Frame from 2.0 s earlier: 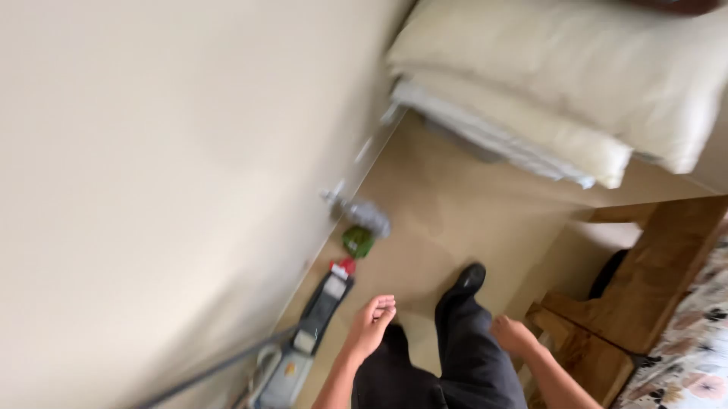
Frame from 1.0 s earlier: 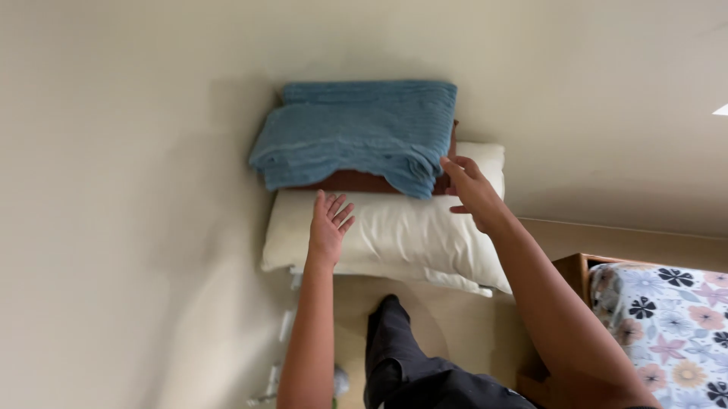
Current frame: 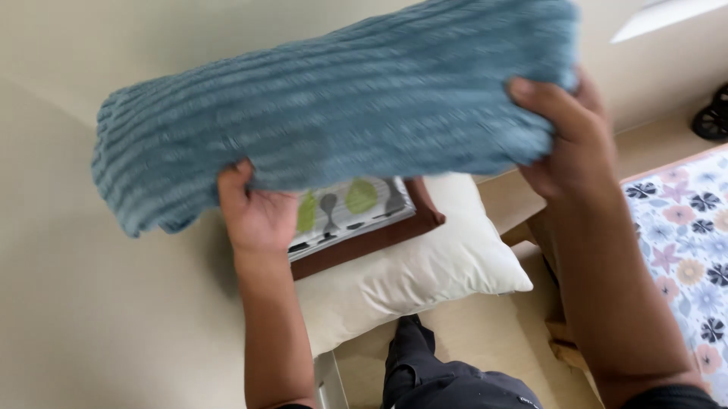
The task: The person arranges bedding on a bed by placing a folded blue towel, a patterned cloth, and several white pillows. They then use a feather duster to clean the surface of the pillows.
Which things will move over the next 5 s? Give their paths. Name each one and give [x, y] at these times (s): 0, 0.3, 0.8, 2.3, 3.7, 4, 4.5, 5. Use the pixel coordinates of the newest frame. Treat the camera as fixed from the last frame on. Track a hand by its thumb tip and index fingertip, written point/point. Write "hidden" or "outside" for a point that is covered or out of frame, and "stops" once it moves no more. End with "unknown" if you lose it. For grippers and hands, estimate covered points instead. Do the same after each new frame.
folded blue ribbed towel: [336, 114] [590, 172] outside outside outside outside outside outside
left hand: [243, 167]/[251, 152] [427, 192]/[463, 167] [691, 303]/[687, 308] outside outside outside outside outside
right hand: [520, 89]/[507, 67] [713, 284]/[721, 236] outside outside outside outside outside outside

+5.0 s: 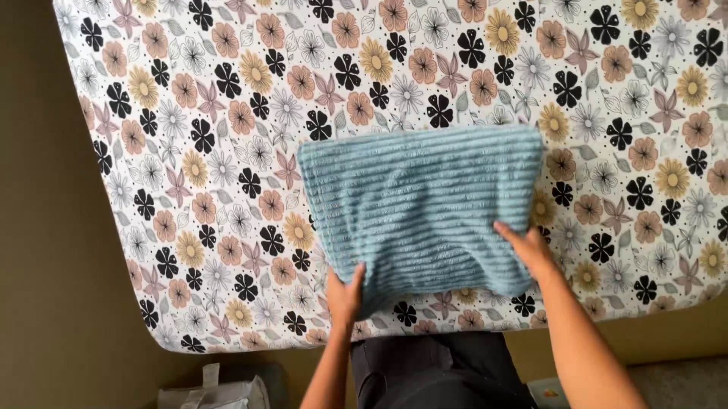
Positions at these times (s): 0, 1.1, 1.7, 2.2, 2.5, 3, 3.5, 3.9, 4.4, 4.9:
folded blue ribbed towel: [423, 211] [360, 266] stops
left hand: [362, 265]/[340, 257] outside outside outside outside outside outside outside outside outside
right hand: [494, 220]/[498, 208] [400, 391]/[409, 382] outside outside outside outside outside outside outside outside

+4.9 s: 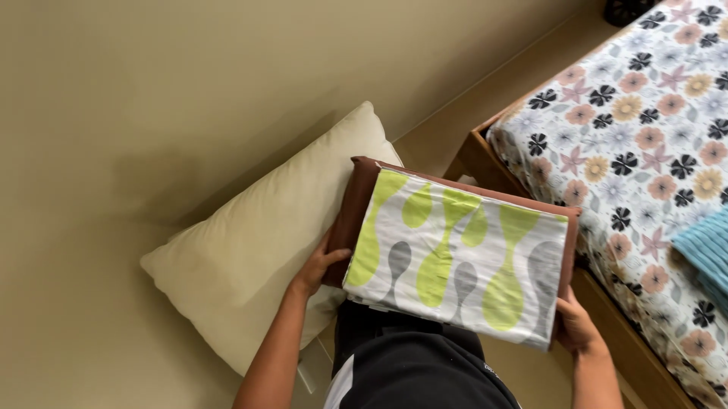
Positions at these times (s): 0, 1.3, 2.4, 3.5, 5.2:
green-patterned folded cloth with brown cushion: [455, 254] [326, 207] [478, 202] [650, 143] outside
large cream-white pillow: [267, 239] [267, 239] [267, 239] [267, 239] [429, 262]
left hand: [348, 252]/[342, 221] [220, 253]/[246, 252] [371, 143]/[370, 170] [456, 199]/[463, 192] [337, 190]/[335, 187]
right hand: [549, 296]/[551, 268] [401, 157]/[397, 166] [595, 224]/[579, 214] [556, 200]/[546, 203] outside/[599, 408]

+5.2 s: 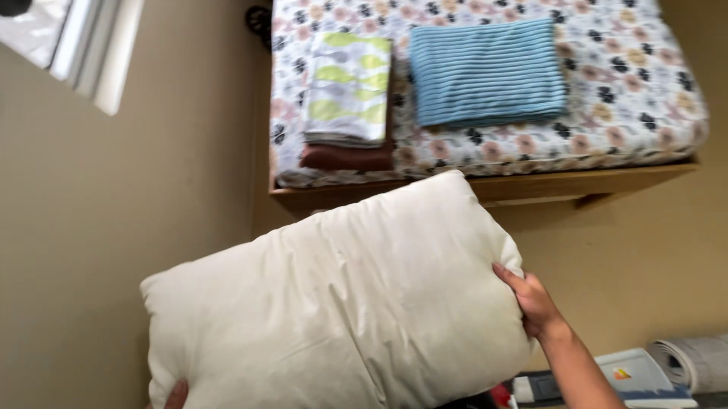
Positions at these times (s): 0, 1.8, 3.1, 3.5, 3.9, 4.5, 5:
large cream-white pillow: [339, 307] outside [716, 4] [678, 20] [631, 35] [554, 68] [565, 87]
left hand: [194, 347]/[200, 346] outside/[718, 18] outside outside [718, 33]/[699, 48] [677, 44]/[678, 76] [703, 65]/[686, 82]
right hand: [495, 268]/[481, 269] outside outside outside outside outside outside

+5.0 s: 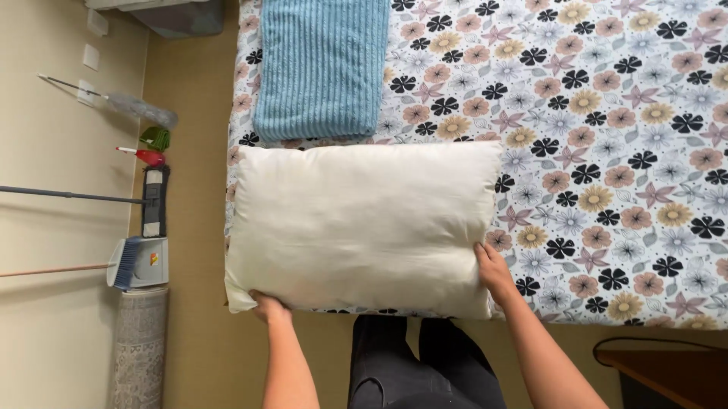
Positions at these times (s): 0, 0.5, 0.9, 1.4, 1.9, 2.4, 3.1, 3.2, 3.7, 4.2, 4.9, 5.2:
large cream-white pillow: [364, 229] [379, 240] [355, 238] [367, 224] [345, 207] stops
left hand: [249, 290]/[257, 286] [251, 296]/[260, 296] [259, 302]/[271, 305] [333, 365]/[328, 357] outside [134, 379]/[148, 367] [100, 259]/[111, 254] [97, 238]/[109, 235] [80, 139]/[91, 140] [133, 99]/[136, 103] [129, 5]/[127, 17] [143, 18]/[147, 36]
right hand: [475, 246]/[471, 245] [477, 241]/[479, 240] [477, 245]/[477, 252] [455, 235]/[472, 204] [262, 318]/[258, 307] [221, 305]/[228, 301] [108, 222]/[125, 223] [152, 197]/[166, 200] [228, 196]/[230, 201] [243, 73]/[252, 86] outside outside

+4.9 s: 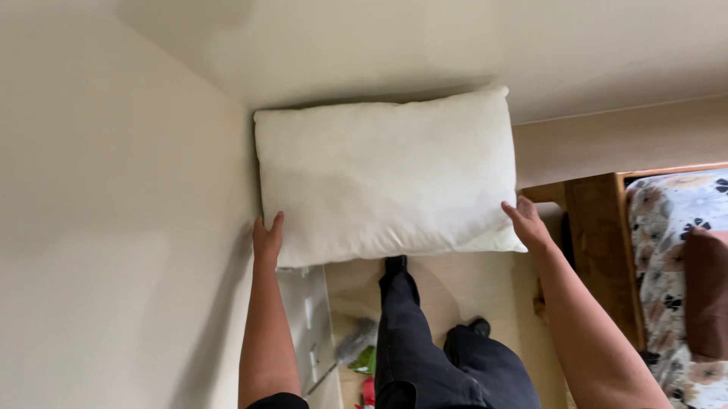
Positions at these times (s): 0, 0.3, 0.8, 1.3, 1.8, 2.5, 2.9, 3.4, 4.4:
cream-white pillow with piped edge: [384, 180] [390, 172] [455, 219] outside outside outside outside outside outside
left hand: [283, 214]/[260, 218] [280, 202]/[274, 219] [257, 169]/[261, 177] [537, 320]/[505, 310] outside outside outside outside outside
right hand: [502, 204]/[519, 199] [499, 184]/[505, 198] [596, 309]/[571, 298] outside outside outside outside outside outside

